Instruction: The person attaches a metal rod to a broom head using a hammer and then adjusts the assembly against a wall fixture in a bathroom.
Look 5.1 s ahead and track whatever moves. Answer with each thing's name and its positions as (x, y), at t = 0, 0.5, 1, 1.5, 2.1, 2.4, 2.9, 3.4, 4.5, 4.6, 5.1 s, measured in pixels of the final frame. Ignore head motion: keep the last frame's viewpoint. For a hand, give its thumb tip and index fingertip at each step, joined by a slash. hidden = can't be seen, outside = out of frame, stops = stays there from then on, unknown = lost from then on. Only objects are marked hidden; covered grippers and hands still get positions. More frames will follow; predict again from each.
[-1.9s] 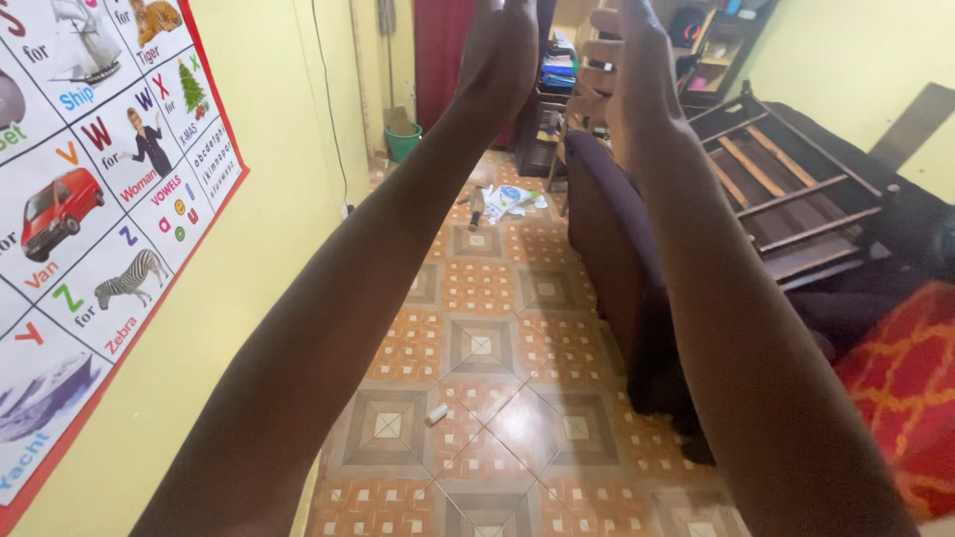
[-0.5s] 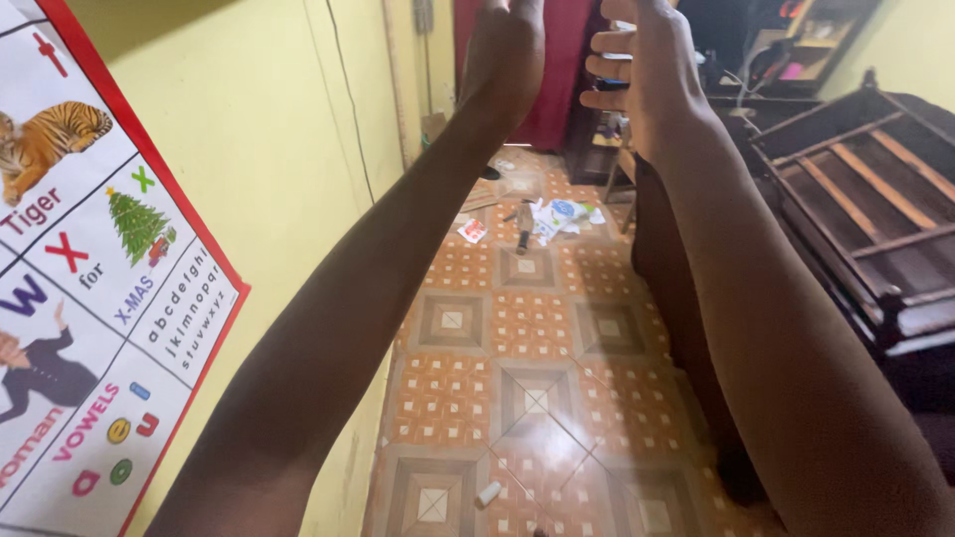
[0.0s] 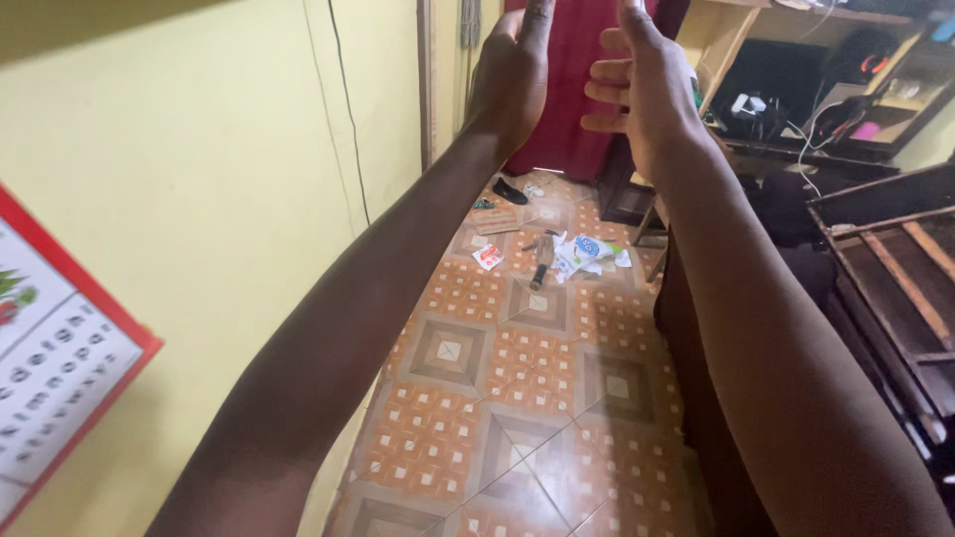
left hand: outside/(548, 21) outside outside outside outside outside outside outside/(527, 6) (546, 20)/(546, 36) (549, 26)/(548, 42) (558, 75)/(559, 89)
right hand: (633, 10)/(611, 38) outside/(602, 23) outside outside outside outside outside outside (558, 10)/(556, 28) (560, 17)/(558, 34) (564, 70)/(559, 82)

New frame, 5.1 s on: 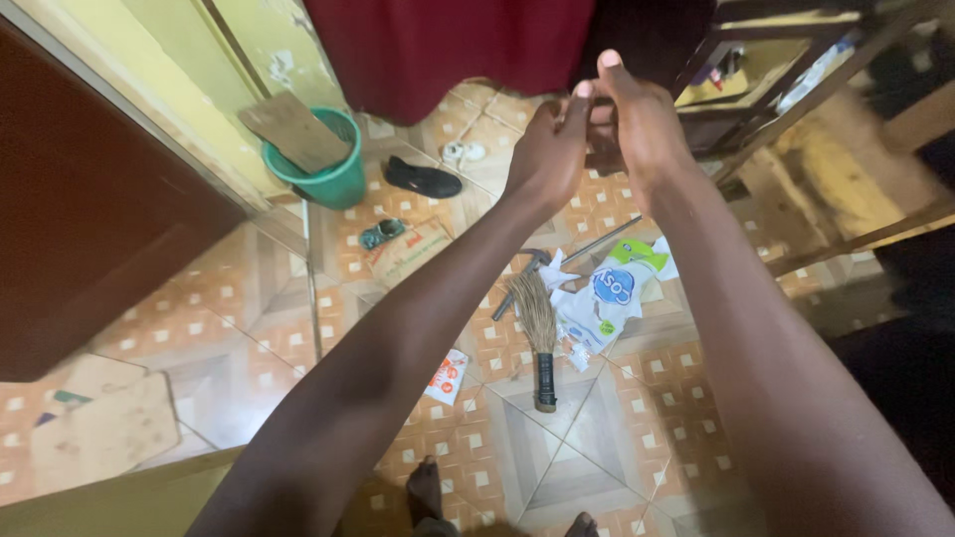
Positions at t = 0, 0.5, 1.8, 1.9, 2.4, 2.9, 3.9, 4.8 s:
metal claw hammer: (519, 283) (519, 283) hidden hidden (538, 252) (535, 255) (524, 265) (535, 257)
left hand: (585, 89)/(578, 112) (555, 220)/(545, 215) (537, 266)/(538, 274) (538, 264)/(539, 272) (528, 266)/(531, 277) (528, 270)/(527, 273) (515, 300)/(508, 288) (531, 281)/(524, 280)
right hand: (613, 56)/(581, 93) (565, 212)/(550, 218) (560, 267)/(550, 266) (559, 264)/(548, 262) (534, 273)/(530, 274) (544, 268)/(547, 267) (536, 286)/(534, 278) (550, 265)/(550, 266)

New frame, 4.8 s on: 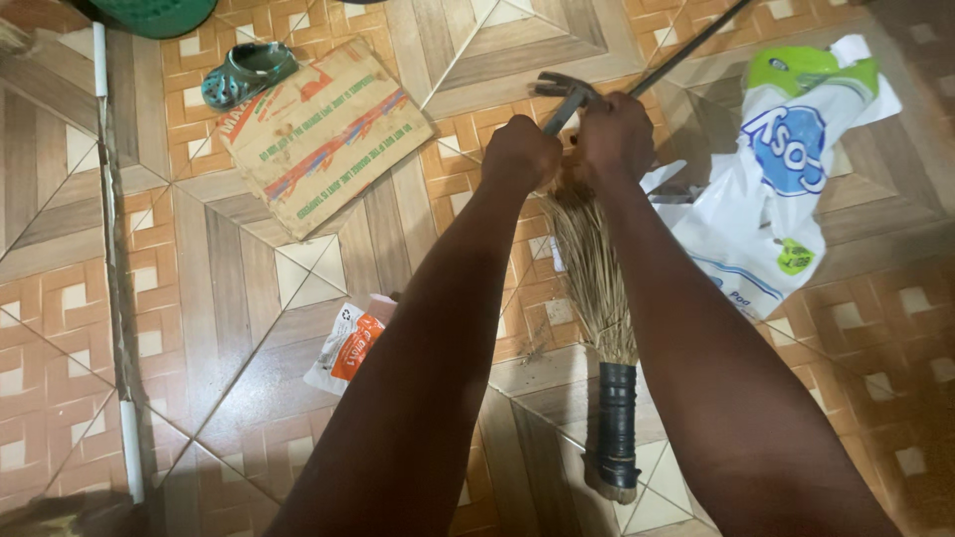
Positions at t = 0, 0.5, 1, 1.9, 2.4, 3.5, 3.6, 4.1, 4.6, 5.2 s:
metal claw hammer: (555, 119) (535, 120) (538, 114) (554, 120) (576, 101) outside outside hidden hidden hidden
thin metal rod: (668, 66) (654, 21) (749, 8) outside (649, 45) hidden hidden hidden hidden hidden
left hand: (549, 145)/(535, 148) (552, 111)/(534, 119) (569, 88)/(550, 63) (585, 102)/(570, 99) (635, 35)/(619, 30) outside outside unknown
right hand: (596, 103)/(593, 109) (623, 22)/outside outside outside outside outside outside unknown

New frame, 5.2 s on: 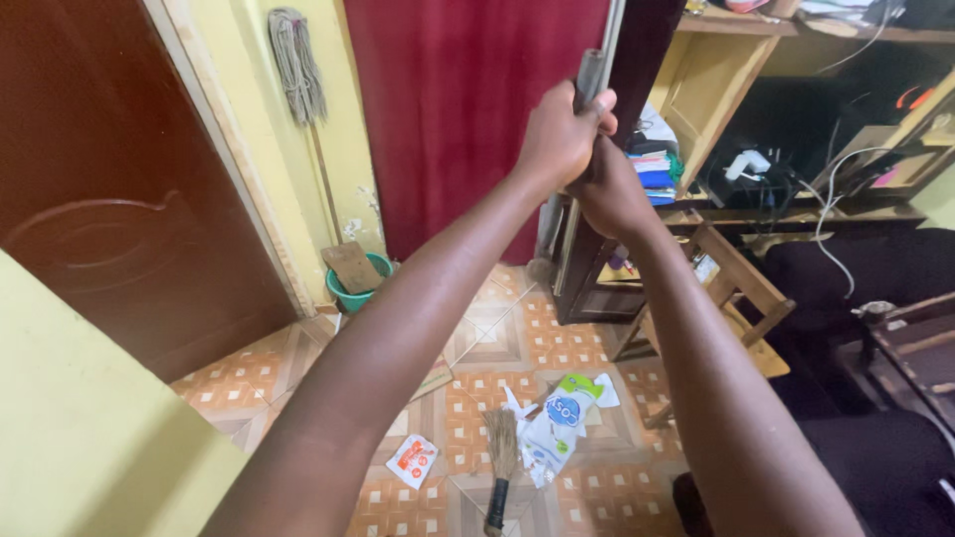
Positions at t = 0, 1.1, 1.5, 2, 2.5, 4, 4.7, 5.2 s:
metal claw hammer: (567, 164) (531, 72) (590, 83) (708, 126) (784, 144) outside hidden hidden
thin metal rod: (597, 112) (561, 14) (633, 23) (765, 72) (852, 92) outside hidden hidden
left hand: (612, 93)/(599, 107) outside outside outside/(800, 18) (943, 1)/(896, 34) unknown
right hand: (556, 182)/(567, 141) (520, 80)/(527, 47) (579, 94)/(591, 61) (695, 121)/(716, 92) (762, 141)/(791, 107) outside unknown

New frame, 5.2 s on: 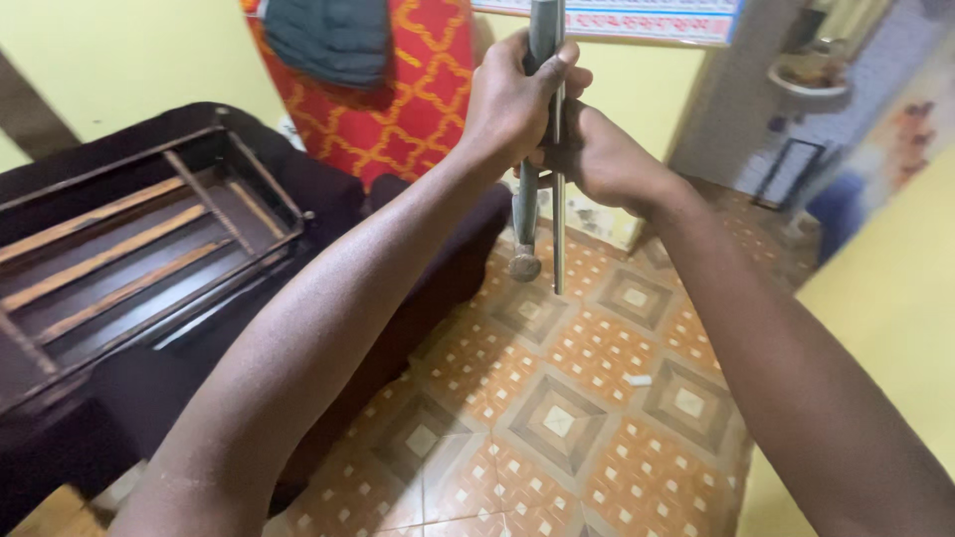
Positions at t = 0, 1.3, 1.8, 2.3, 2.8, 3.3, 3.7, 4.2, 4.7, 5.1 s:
metal claw hammer: (533, 149) (835, 145) (863, 44) outside outside outside outside outside outside outside
thin metal rod: (560, 104) (890, 90) outside outside outside outside outside outside outside outside
left hand: (569, 48)/(562, 55) (924, 61)/(899, 72) outside outside outside outside outside outside outside outside
right hand: (531, 148)/(533, 144) (846, 145)/(840, 141) (877, 50)/(868, 47) (896, 17)/(896, 7) (925, 6)/outside outside outside outside outside outside

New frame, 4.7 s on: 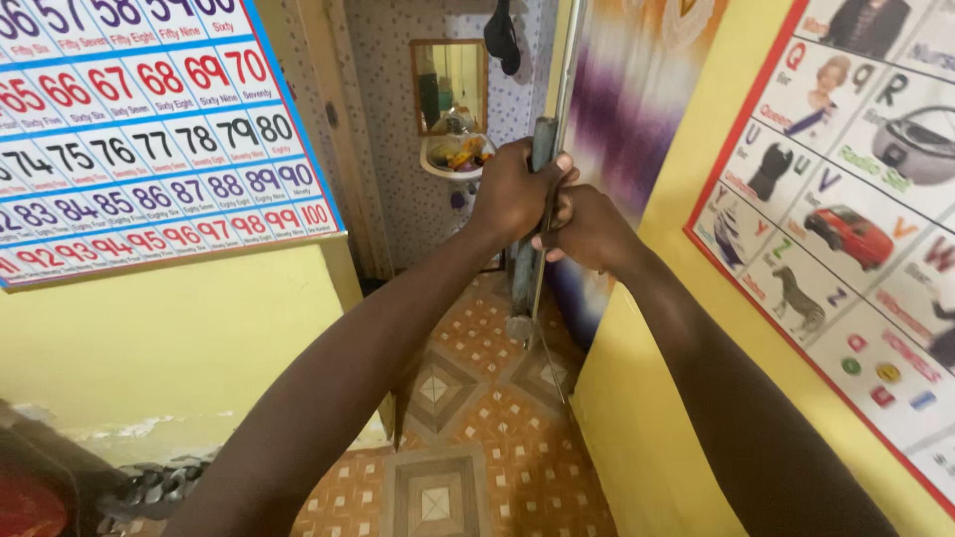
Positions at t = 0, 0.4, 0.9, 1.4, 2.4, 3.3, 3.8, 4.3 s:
metal claw hammer: (530, 236) (536, 162) (537, 116) (509, 85) (493, 68) (489, 81) (487, 94) (496, 110)
thin metal rod: (557, 164) (558, 103) (555, 66) (525, 47) (505, 47) (500, 59) (499, 82) (509, 99)
left hand: (568, 155)/(563, 175) (566, 94)/(564, 112) (560, 62)/(556, 79) (527, 37)/(524, 45) (505, 45)/(504, 51) (499, 60)/(499, 65) (493, 84)/(491, 86) (501, 103)/(500, 103)
right hand: (537, 240)/(535, 224) (543, 171)/(546, 159) (541, 132)/(543, 124) (519, 108)/(520, 103) (501, 83)/(504, 83) (493, 89)/(494, 88) (493, 106)/(497, 108) (505, 121)/(507, 122)

